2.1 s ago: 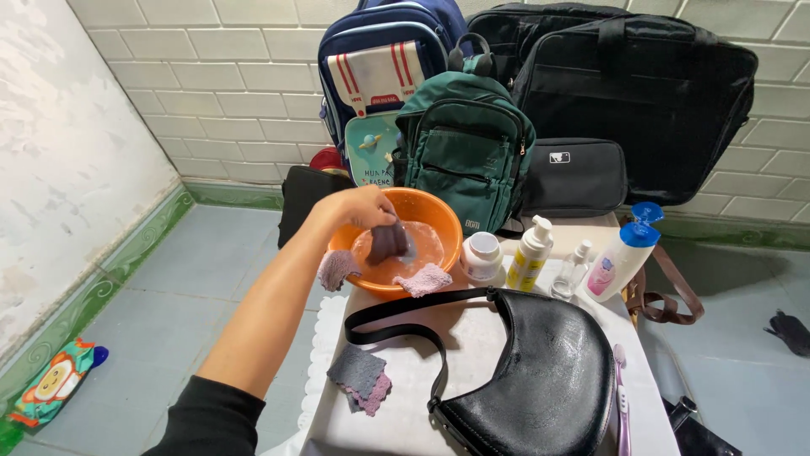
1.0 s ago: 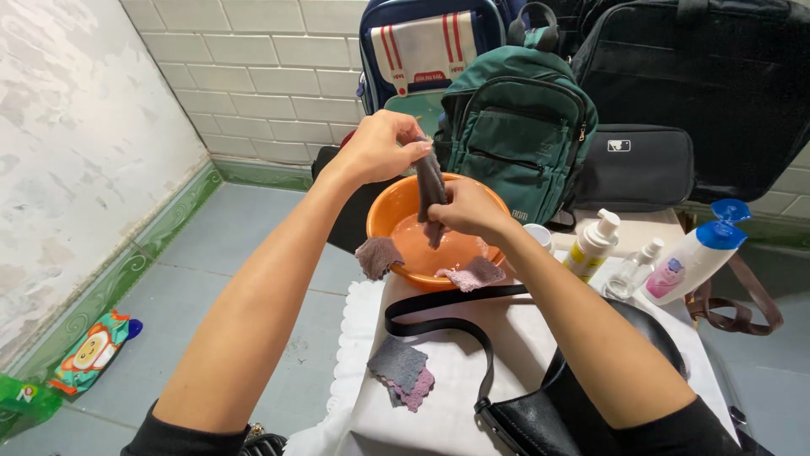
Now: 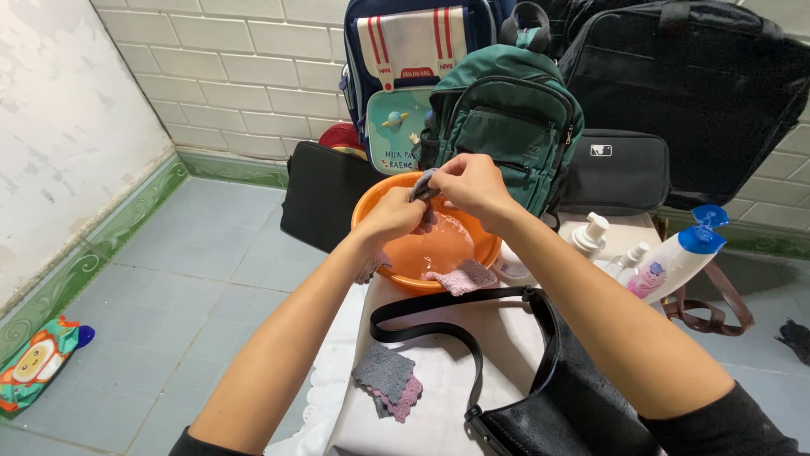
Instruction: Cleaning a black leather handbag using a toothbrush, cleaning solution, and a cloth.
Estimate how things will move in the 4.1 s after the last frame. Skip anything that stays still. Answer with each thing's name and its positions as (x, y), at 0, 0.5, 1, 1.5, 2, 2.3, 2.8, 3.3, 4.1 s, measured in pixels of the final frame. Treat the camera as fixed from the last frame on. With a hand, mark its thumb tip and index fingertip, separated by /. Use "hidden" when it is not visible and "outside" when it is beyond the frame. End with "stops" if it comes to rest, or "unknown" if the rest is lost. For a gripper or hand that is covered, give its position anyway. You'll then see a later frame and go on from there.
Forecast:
left hand: (425, 201)/(431, 210) (431, 188)/(435, 197) (427, 182)/(436, 216) (442, 168)/(471, 183) (420, 145)/(451, 170) (423, 158)/(447, 163) (437, 159)/(434, 165) (468, 153)/(433, 161) (474, 166)/(465, 173)
right hand: (435, 178)/(438, 179) (453, 209)/(441, 200) (450, 204)/(442, 209) (454, 154)/(438, 168) (437, 169)/(420, 177) (438, 142)/(413, 158) (416, 131)/(404, 172) (410, 154)/(407, 176) (432, 175)/(436, 175)

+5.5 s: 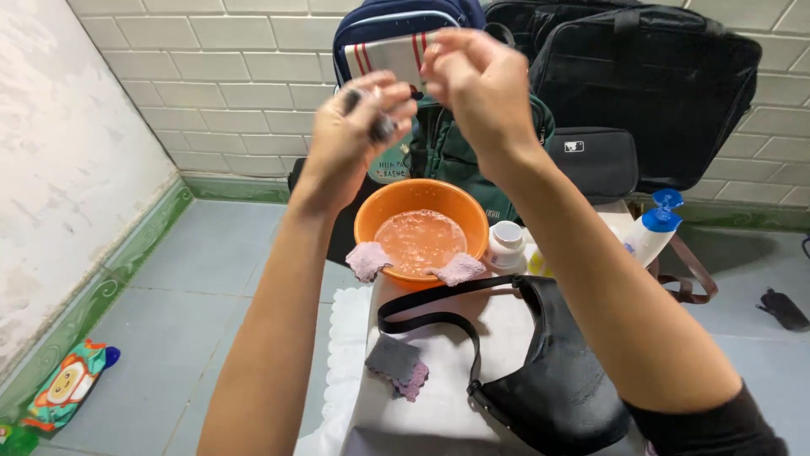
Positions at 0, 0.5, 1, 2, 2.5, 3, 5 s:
grey and pink cloth: (372, 118) (377, 189) (447, 444) outside outside outside (418, 350)
left hand: (387, 96)/(394, 83) (389, 166)/(402, 150) (428, 448)/(434, 426) outside outside outside/(418, 453) (529, 246)/(522, 193)
right hand: (444, 74)/(427, 60) (423, 190)/(405, 169) (474, 422)/(456, 422) outside outside outside/(525, 442) outside/(659, 452)

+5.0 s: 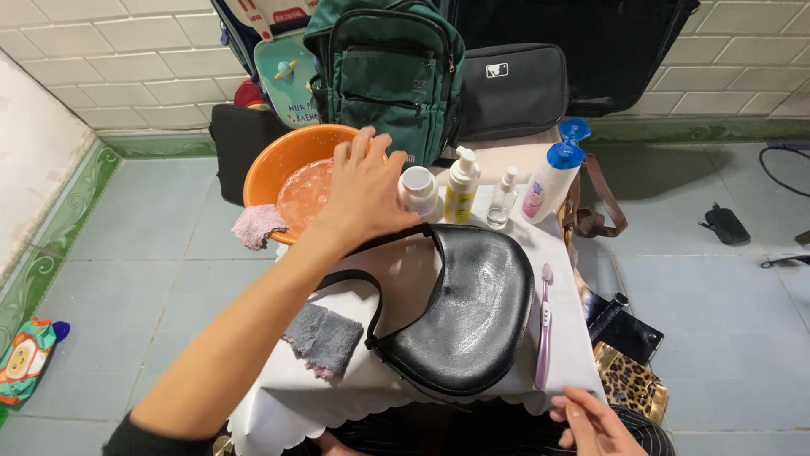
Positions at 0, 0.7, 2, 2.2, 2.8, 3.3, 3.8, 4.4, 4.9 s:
white plastic jar: (419, 193) (417, 179) (374, 370) (380, 380) (368, 376) (321, 375) (313, 382) (312, 384) (332, 373)
purple and white toothbrush: (544, 329) (544, 329) outside outside outside (490, 394) (542, 375) (506, 292) (547, 388)
left hand: (418, 215)/(404, 159) (422, 206)/(398, 160) (403, 400)/(362, 354) (409, 406)/(369, 366) (392, 407)/(353, 355) (359, 391)/(296, 351) (351, 395)/(286, 355) (352, 399)/(286, 356) (361, 389)/(301, 348)
right hand: (573, 404)/(571, 387) (544, 365)/(571, 345) outside outside outside (511, 420)/(513, 386) (561, 397)/(563, 365) (521, 324)/(519, 297) (572, 427)/(573, 393)

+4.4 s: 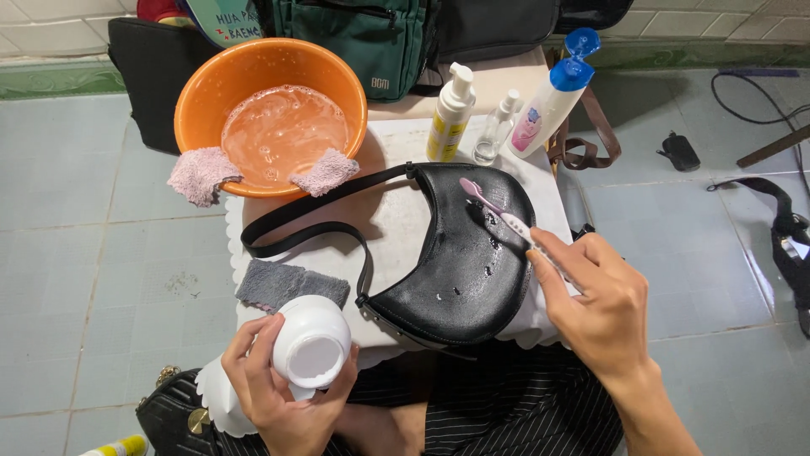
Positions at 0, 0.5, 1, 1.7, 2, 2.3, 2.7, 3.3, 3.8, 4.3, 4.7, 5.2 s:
white plastic jar: (310, 341) (332, 328) (373, 348) (368, 354) (361, 342) (355, 304) (403, 123) (406, 130) (388, 125) stops
purple and white toothbrush: (519, 229) (562, 323) (479, 438) (467, 423) (519, 390) (582, 292) (556, 283) (540, 278) (516, 221) (502, 214) (514, 230) (491, 194)
left hand: (356, 352)/(278, 314) (365, 340)/(297, 305) (409, 369)/(347, 333) (404, 372)/(342, 351) (400, 356)/(335, 331) (392, 317)/(323, 272) (410, 152)/(385, 100) (403, 147)/(385, 90) unknown
right hand: (535, 262)/(534, 234) (585, 357)/(588, 325) outside (478, 429)/(479, 406) (556, 392)/(549, 381) (623, 311)/(620, 298) (576, 302)/(584, 286) (560, 304)/(565, 286) (527, 250)/(528, 228) (522, 232)/(520, 211) (541, 248)/(540, 226) (506, 221)/(506, 202)

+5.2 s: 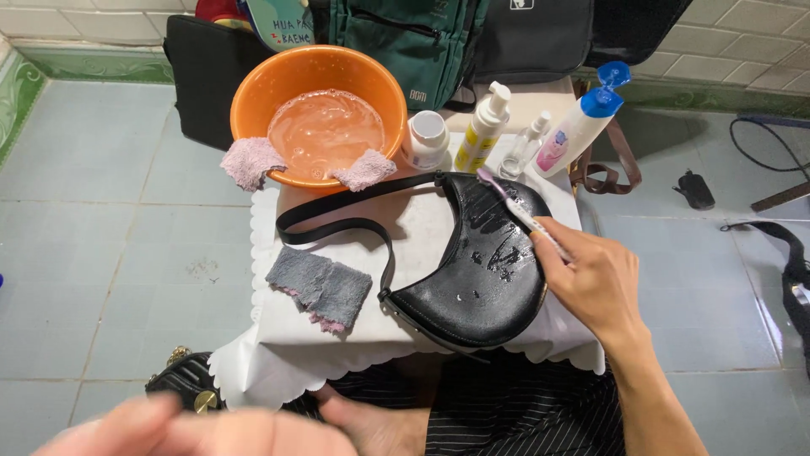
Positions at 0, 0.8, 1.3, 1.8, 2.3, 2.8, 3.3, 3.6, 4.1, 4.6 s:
purple and white toothbrush: (523, 217) (520, 222) (545, 222) (550, 245) (538, 271) (573, 274) (608, 277) (574, 293) (534, 325) (513, 304)
left hand: (508, 350)/(449, 269) (455, 354)/(411, 302) (455, 354)/(406, 307) stops
right hand: (537, 244)/(537, 226) (535, 251)/(532, 229) (559, 258)/(555, 238) (579, 275)/(573, 253) (576, 287)/(565, 264) (599, 307)/(594, 281) (624, 330)/(613, 296) (608, 322)/(599, 293) (580, 334)/(560, 303) (555, 322)/(533, 289)

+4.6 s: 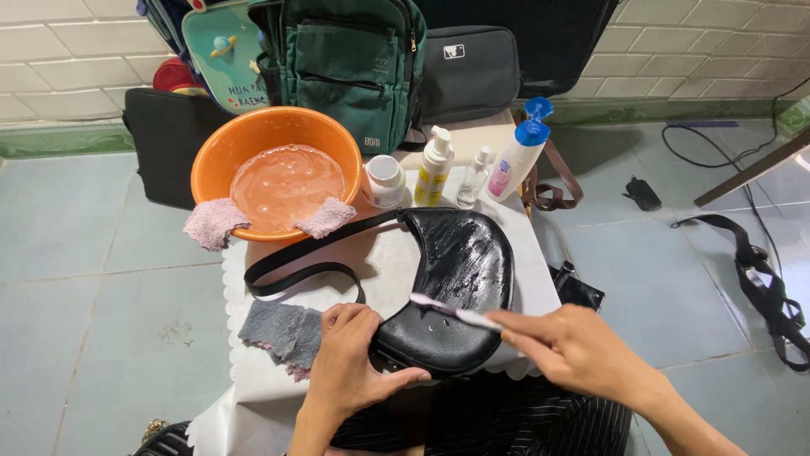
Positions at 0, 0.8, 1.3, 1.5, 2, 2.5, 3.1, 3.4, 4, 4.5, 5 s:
purple and white toothbrush: (475, 318) (478, 259) (526, 306) (512, 336) (551, 327) (557, 363) (447, 395) (443, 358) (455, 324) (444, 359) (460, 365)
left hand: (424, 377)/(376, 336) (422, 378)/(373, 335) (422, 374)/(373, 334) (422, 373)/(374, 331) (422, 374)/(375, 333) (421, 377)/(375, 335) (418, 375)/(374, 335) (419, 372)/(377, 312) (421, 376)/(372, 292) stops
right hand: (514, 329)/(491, 301) (506, 288)/(489, 267) (558, 350)/(541, 322) (561, 368)/(533, 339) (585, 382)/(562, 348) (579, 412)/(570, 365) (484, 424)/(472, 370) (466, 408)/(457, 358) (482, 361)/(475, 320) (470, 400)/(460, 355) (464, 416)/(464, 369)

